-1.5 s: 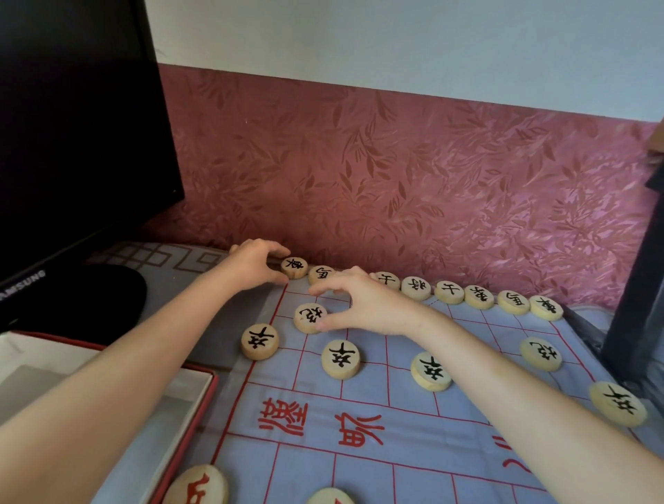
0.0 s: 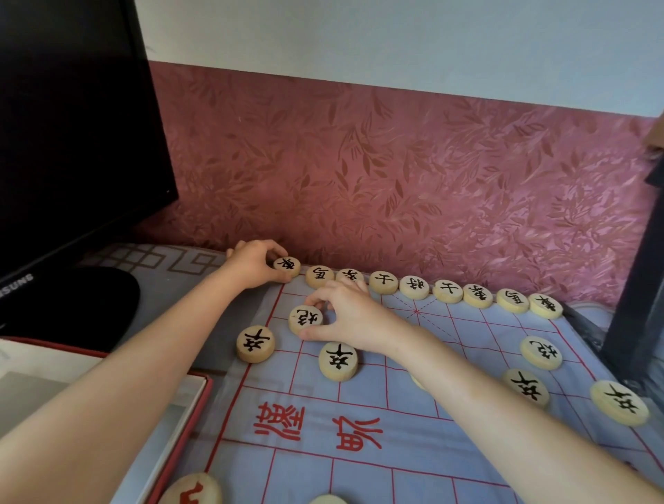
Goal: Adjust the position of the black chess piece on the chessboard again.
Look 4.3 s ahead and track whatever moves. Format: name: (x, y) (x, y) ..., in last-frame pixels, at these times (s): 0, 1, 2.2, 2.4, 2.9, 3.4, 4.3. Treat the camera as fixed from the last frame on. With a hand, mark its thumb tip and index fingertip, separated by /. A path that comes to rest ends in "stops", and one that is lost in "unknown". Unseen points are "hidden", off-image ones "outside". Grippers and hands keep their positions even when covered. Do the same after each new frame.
right hand: (295, 329)/(300, 303) (295, 328)/(300, 304) (297, 296)/(301, 272) (305, 286)/(316, 257) (310, 282)/(318, 257) (340, 288)/(344, 259) (314, 281)/(325, 250)

